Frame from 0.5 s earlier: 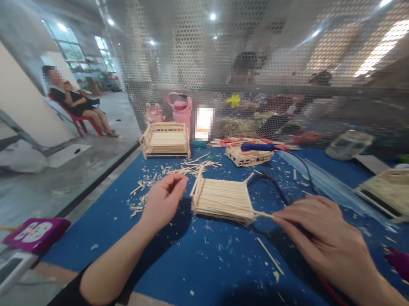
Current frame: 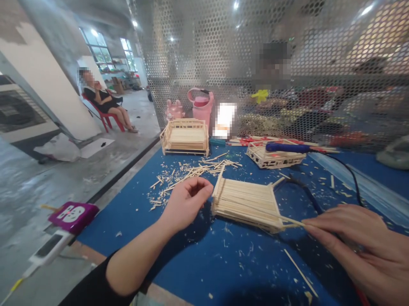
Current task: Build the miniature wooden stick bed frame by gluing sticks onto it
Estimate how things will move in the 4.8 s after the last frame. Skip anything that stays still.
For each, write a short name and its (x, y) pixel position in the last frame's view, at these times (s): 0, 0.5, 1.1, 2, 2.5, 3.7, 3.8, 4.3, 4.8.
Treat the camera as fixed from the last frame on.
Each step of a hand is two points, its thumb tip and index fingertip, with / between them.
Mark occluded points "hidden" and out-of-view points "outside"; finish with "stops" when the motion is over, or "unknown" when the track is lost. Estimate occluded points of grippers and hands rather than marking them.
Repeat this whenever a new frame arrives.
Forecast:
long wooden stick: (262, 212) (256, 211) (254, 208) (252, 206) (257, 205) (235, 204) (235, 205) (235, 205) (259, 209)
left hand: (213, 186)/(212, 192) (211, 185)/(215, 187) (215, 189)/(218, 193) (216, 194)/(221, 198) (219, 191)/(222, 190) (219, 200)/(218, 195) (219, 201)/(218, 195) (223, 206)/(223, 197) (224, 205)/(225, 194)
right hand: (309, 226)/(302, 228) (304, 224)/(297, 229) (298, 217)/(296, 220) (301, 204)/(285, 215) (298, 204)/(301, 215) (257, 208)/(237, 209) (258, 207)/(238, 208) (258, 204)/(238, 209) (327, 188)/(308, 174)

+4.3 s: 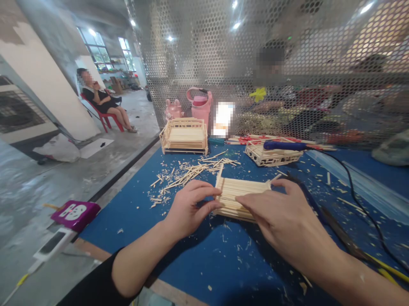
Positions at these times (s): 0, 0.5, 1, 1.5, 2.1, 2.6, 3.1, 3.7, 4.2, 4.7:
long wooden stick: (233, 201) (256, 205) (279, 207) (272, 204) (276, 205) (264, 204) (252, 202) (252, 204) (251, 204) (255, 204)
left hand: (222, 202)/(221, 194) (222, 202)/(223, 191) (291, 216)/(286, 205) (267, 200)/(274, 199) (270, 205)/(275, 204) (277, 215)/(275, 212) (196, 178)/(204, 174) (216, 201)/(218, 197) (216, 200)/(221, 197) (216, 194)/(217, 193)
right hand: (254, 200)/(236, 205) (320, 184)/(302, 170) (296, 219)/(286, 211) (290, 212)/(279, 215) (294, 215)/(280, 208) (291, 218)/(275, 216) (296, 215)/(285, 215) (295, 218)/(284, 217) (292, 216)/(282, 217) (299, 219)/(294, 210)

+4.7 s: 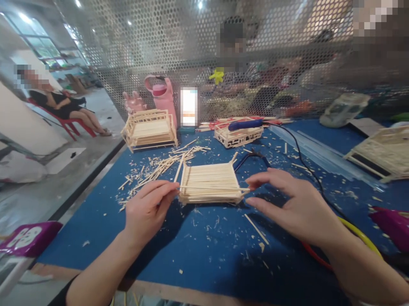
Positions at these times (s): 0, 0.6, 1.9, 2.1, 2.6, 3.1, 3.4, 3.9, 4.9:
left hand: (174, 188)/(177, 187) (174, 190)/(179, 190) (173, 194)/(181, 190) (175, 201)/(179, 187) (182, 195)/(187, 186) (203, 190)/(210, 190) (203, 188)/(209, 189) (188, 189)/(195, 176) (164, 190)/(166, 167)
right hand: (247, 194)/(244, 187) (249, 189)/(242, 195) (250, 192)/(240, 194) (250, 195)/(235, 191) (248, 190)/(243, 192) (243, 187)/(242, 195) (247, 180)/(241, 189) (245, 189)/(239, 191) (245, 192)/(241, 193)

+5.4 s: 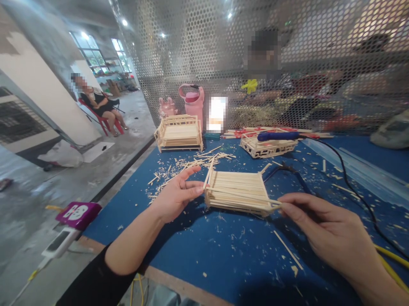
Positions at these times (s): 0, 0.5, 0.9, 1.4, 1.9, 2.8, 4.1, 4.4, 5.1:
left hand: (204, 189)/(201, 170) (206, 190)/(206, 176) (210, 190)/(215, 190) (208, 184)/(211, 186) (208, 185)/(211, 188) (210, 190)/(210, 178) (206, 185)/(210, 188) (207, 185)/(211, 188) (196, 187)/(202, 172)
right hand: (282, 203)/(276, 205) (283, 204)/(277, 205) (283, 203)/(276, 204) (284, 203)/(276, 200) (283, 201)/(274, 205) (281, 204)/(274, 207) (279, 198)/(270, 209) (280, 199)/(269, 203) (313, 176)/(315, 188)

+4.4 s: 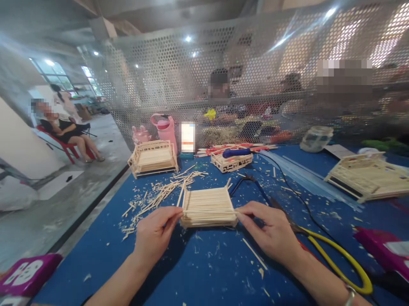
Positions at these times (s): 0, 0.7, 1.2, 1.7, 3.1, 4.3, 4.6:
long wooden stick: (209, 212) (209, 212) (209, 212) (199, 205) (190, 199) stops
short wooden stick: hidden hidden hidden hidden hidden (241, 191) (211, 219)
left hand: (180, 211)/(185, 212) (171, 214)/(175, 198) (183, 229)/(183, 219) (179, 213)/(181, 217) (161, 201)/(162, 202) (170, 192)/(173, 194) (193, 226)/(193, 213)
right hand: (239, 213)/(233, 218) (260, 188)/(264, 198) (267, 188)/(262, 191) (232, 199)/(225, 200) (246, 217)/(250, 223) (254, 198)/(248, 199) (233, 216)/(230, 223)

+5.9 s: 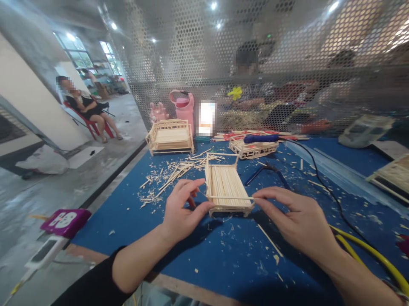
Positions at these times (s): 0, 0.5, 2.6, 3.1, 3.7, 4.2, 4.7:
short wooden stick: (231, 198) (230, 198) (298, 154) (287, 162) (275, 169) (274, 170) (264, 173)
left hand: (213, 202)/(208, 183) (210, 198)/(206, 199) (190, 176)/(194, 175) (192, 187)/(200, 184) (214, 192)/(217, 191) (219, 192)/(215, 196) (180, 168)/(178, 168)
right hand: (258, 197)/(252, 202) (257, 197)/(253, 201) (294, 177)/(289, 183) unknown

